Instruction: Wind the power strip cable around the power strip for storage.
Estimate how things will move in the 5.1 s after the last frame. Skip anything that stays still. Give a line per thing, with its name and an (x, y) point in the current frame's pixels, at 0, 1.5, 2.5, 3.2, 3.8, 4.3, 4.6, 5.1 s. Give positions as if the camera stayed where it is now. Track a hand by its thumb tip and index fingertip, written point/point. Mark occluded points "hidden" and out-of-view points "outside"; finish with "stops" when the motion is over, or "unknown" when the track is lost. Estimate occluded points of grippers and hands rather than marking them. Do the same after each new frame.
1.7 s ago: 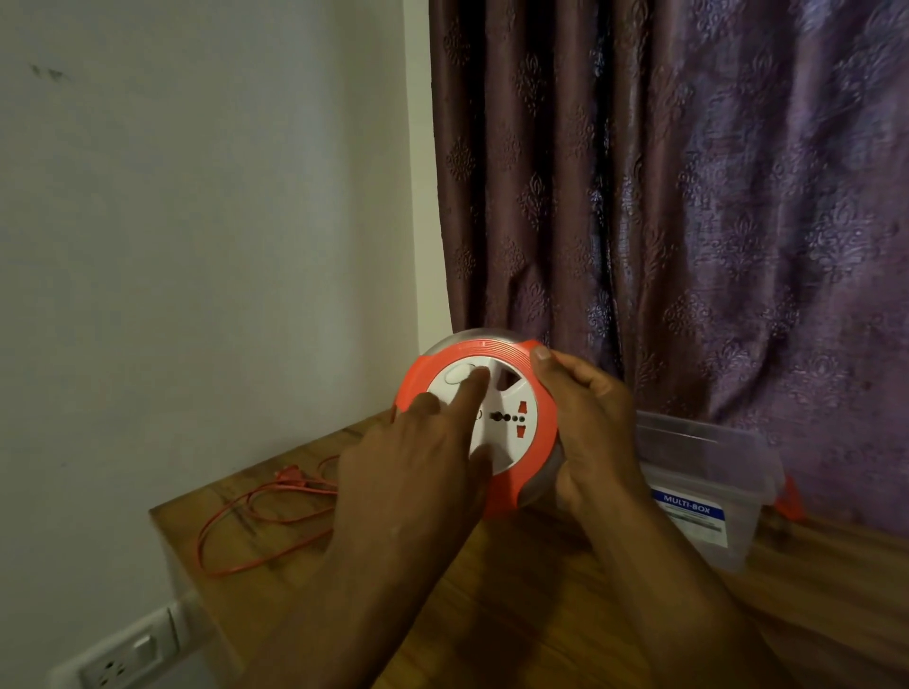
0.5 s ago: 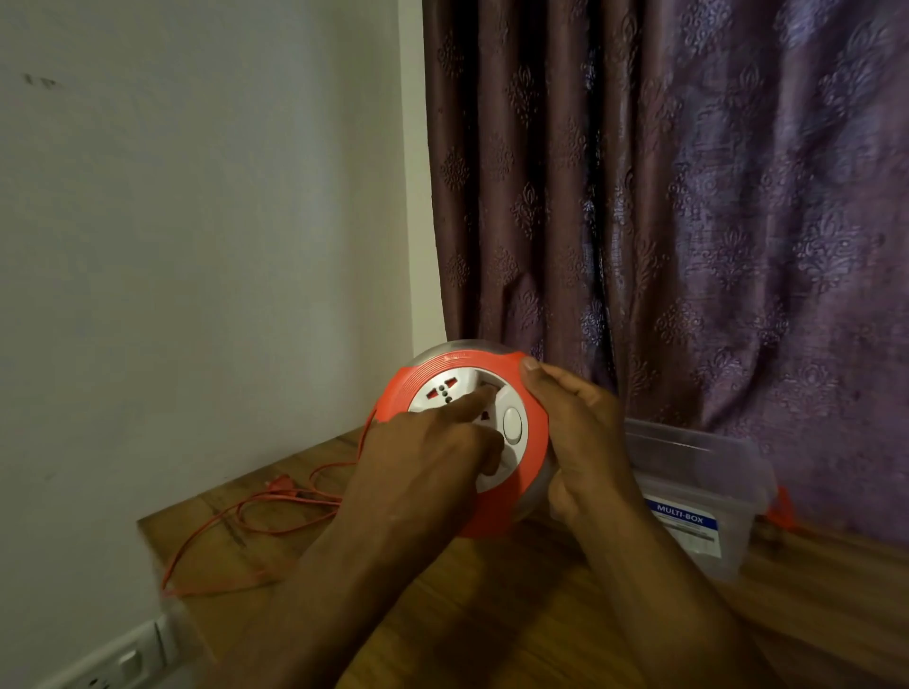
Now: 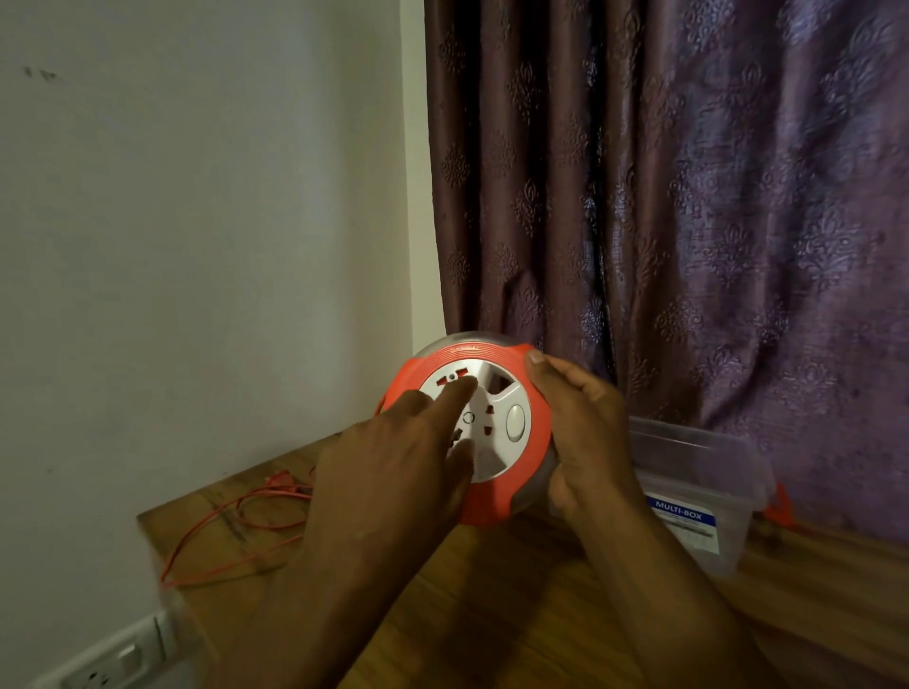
left hand: (487, 444)/(478, 366) (475, 432)/(492, 390) (478, 459)/(517, 392) (484, 451)/(508, 424) (487, 455)/(483, 375) (503, 452)/(502, 369) (495, 473)/(513, 383) (499, 472)/(506, 429)

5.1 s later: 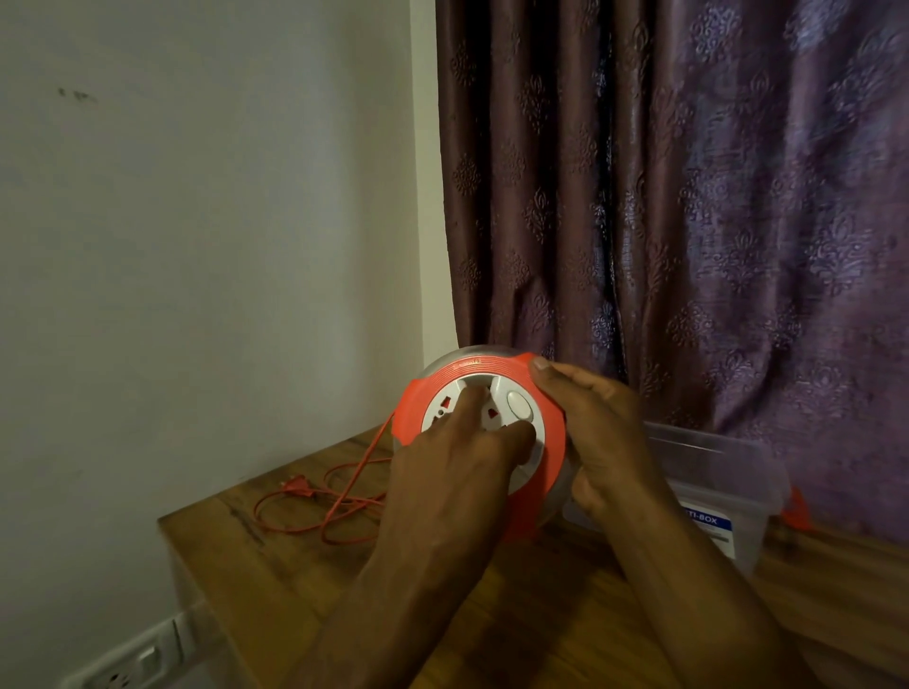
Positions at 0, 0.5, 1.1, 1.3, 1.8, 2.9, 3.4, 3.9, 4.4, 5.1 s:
orange and white extension cord reel: (481, 440) (481, 444) (488, 436) (485, 437) (479, 447) (471, 452) (479, 442) (474, 451) (474, 457) (479, 442)
left hand: (517, 476)/(524, 434) (485, 526)/(497, 491) (518, 465)/(514, 378) (501, 460)/(514, 377) (494, 480)/(529, 406) (521, 495)/(541, 442) (498, 472)/(511, 385) (501, 487)/(523, 412) (469, 525)/(493, 495) (521, 455)/(474, 366)

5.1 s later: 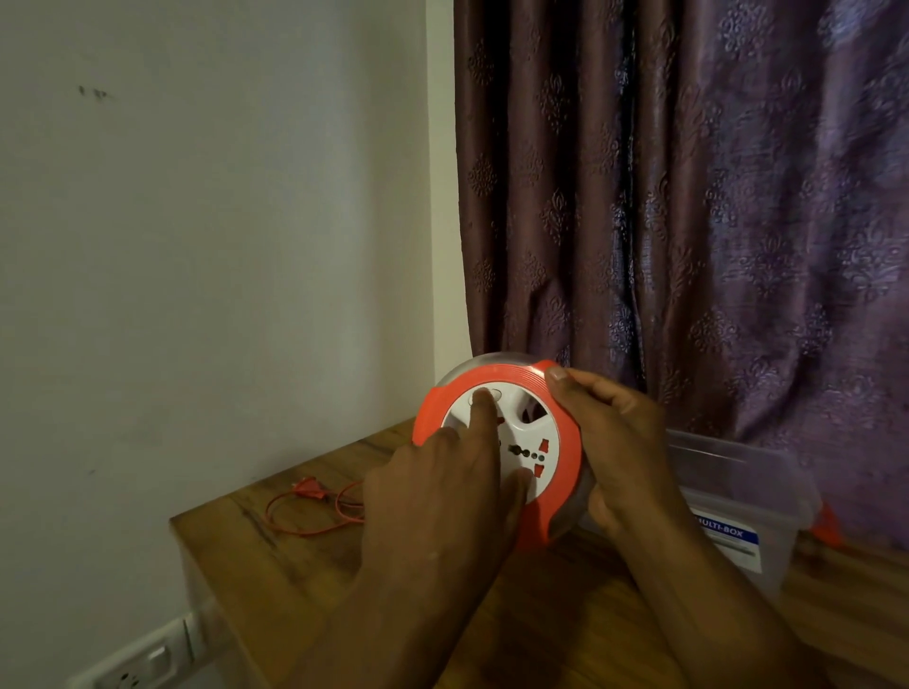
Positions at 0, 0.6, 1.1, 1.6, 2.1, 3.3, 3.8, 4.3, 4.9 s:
left hand: (545, 464)/(496, 371) (544, 451)/(492, 368) (545, 451)/(543, 369) (516, 476)/(549, 388) (510, 489)/(546, 449) (556, 456)/(518, 366) (509, 469)/(563, 409) (557, 453)/(505, 358) (525, 448)/(524, 368)
right hand: (550, 365)/(549, 371) (551, 364)/(545, 363) (553, 360)/(550, 359) (561, 355)/(560, 355) (554, 363)/(547, 366) (553, 362)/(549, 363) (559, 363)/(550, 365) (557, 358)/(550, 358) (557, 363)/(553, 366)

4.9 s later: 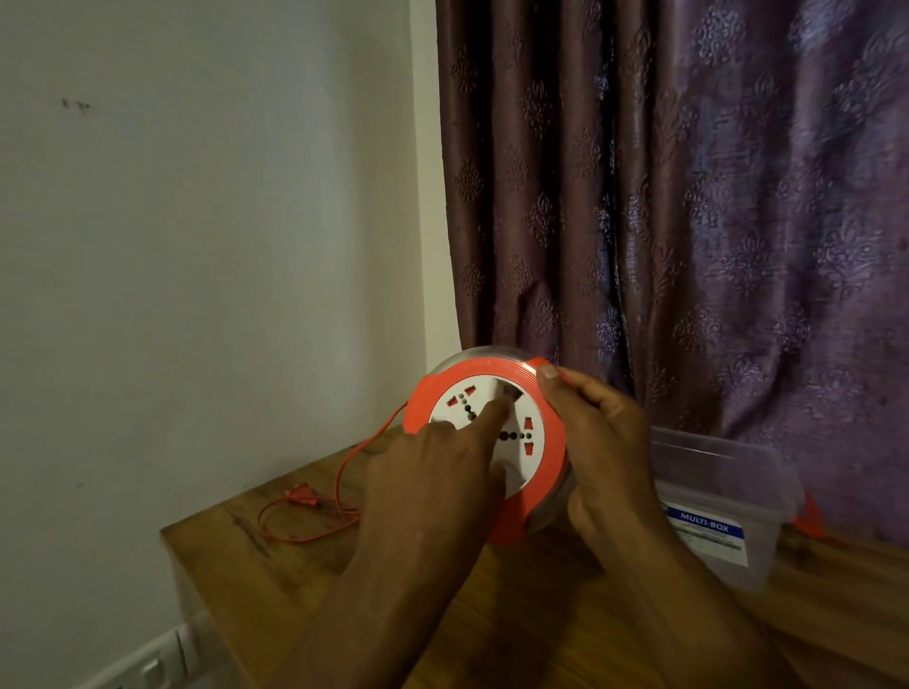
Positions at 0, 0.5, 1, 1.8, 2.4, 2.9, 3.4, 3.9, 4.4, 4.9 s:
orange and white extension cord reel: (486, 443) (476, 455) (479, 451) (484, 443) (478, 459) (473, 472) (470, 459) (475, 461) (481, 450) (486, 445)
left hand: (511, 450)/(509, 371) (480, 487)/(520, 416) (496, 472)/(522, 442) (522, 461)/(503, 376) (488, 496)/(526, 426) (467, 517)/(497, 498) (507, 482)/(497, 384) (475, 513)/(524, 433) (484, 478)/(485, 426) (514, 469)/(516, 385)
right hand: (541, 365)/(537, 368) (530, 376)/(523, 376) (531, 371)/(527, 370) (539, 364)/(534, 365) (528, 377)/(521, 376) (531, 374)/(509, 392) (534, 364)/(512, 380) (538, 360)/(513, 389) (547, 355)/(525, 382) (555, 353)/(531, 376)

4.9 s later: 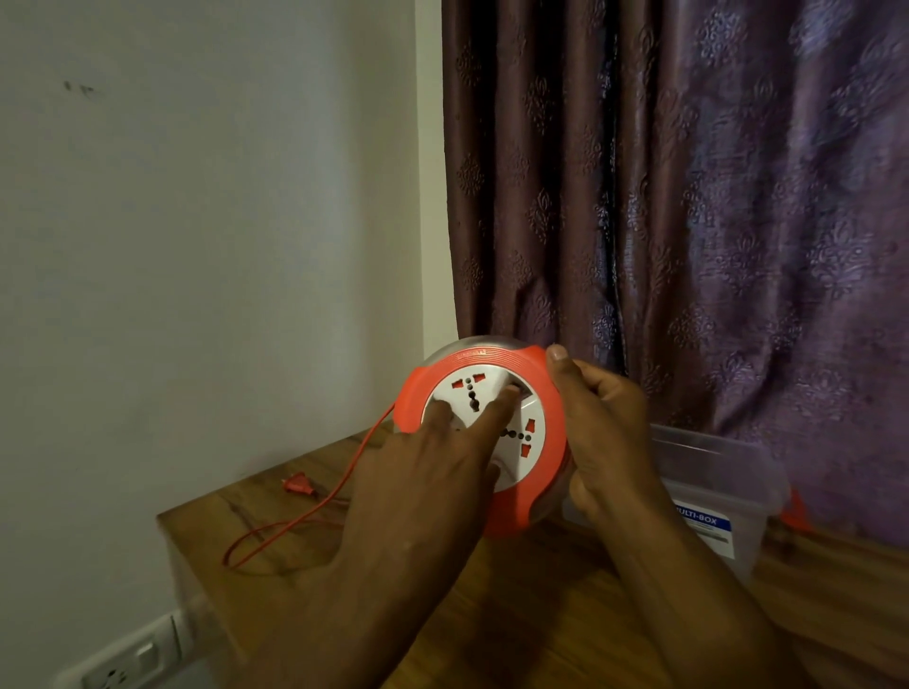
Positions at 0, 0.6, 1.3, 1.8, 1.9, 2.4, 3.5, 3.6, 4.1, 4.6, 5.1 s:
left hand: (508, 457)/(512, 374) (501, 444)/(515, 365) (497, 484)/(521, 452) (483, 471)/(500, 462) (480, 474)/(494, 457) (497, 450)/(515, 367) (474, 498)/(488, 472) (467, 503)/(482, 476) (516, 454)/(504, 361) (494, 465)/(535, 386) (501, 466)/(523, 412)
right hand: (551, 345)/(527, 367) (535, 347)/(526, 344) (539, 352)/(525, 357) (533, 353)/(521, 351) (534, 353)/(524, 353) (535, 352)/(525, 349) (533, 353)/(522, 357) (530, 356)/(521, 361) (535, 350)/(526, 353) stops

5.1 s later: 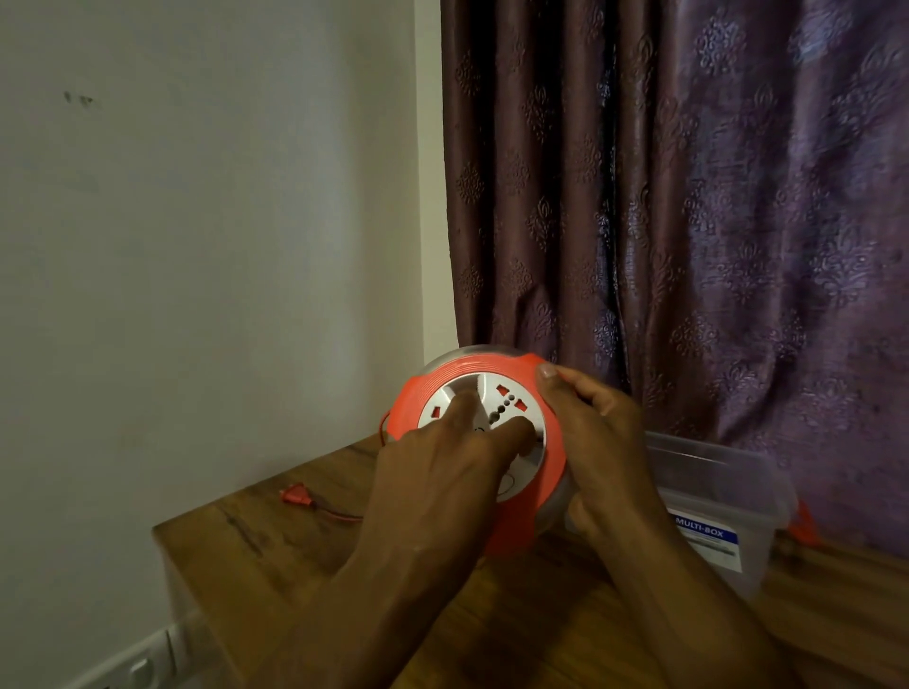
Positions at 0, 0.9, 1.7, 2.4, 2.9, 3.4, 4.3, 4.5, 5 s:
left hand: (503, 479)/(526, 424) (468, 507)/(488, 493) (494, 486)/(522, 388) (503, 479)/(533, 435) (449, 530)/(478, 490) (490, 477)/(477, 409) (491, 489)/(533, 431) (458, 526)/(494, 491) (502, 492)/(491, 422)
right hand: (536, 362)/(525, 362) (534, 371)/(523, 376) (544, 361)/(535, 367) (538, 365)/(529, 374) (521, 373)/(511, 374) (535, 361)/(526, 361) stops

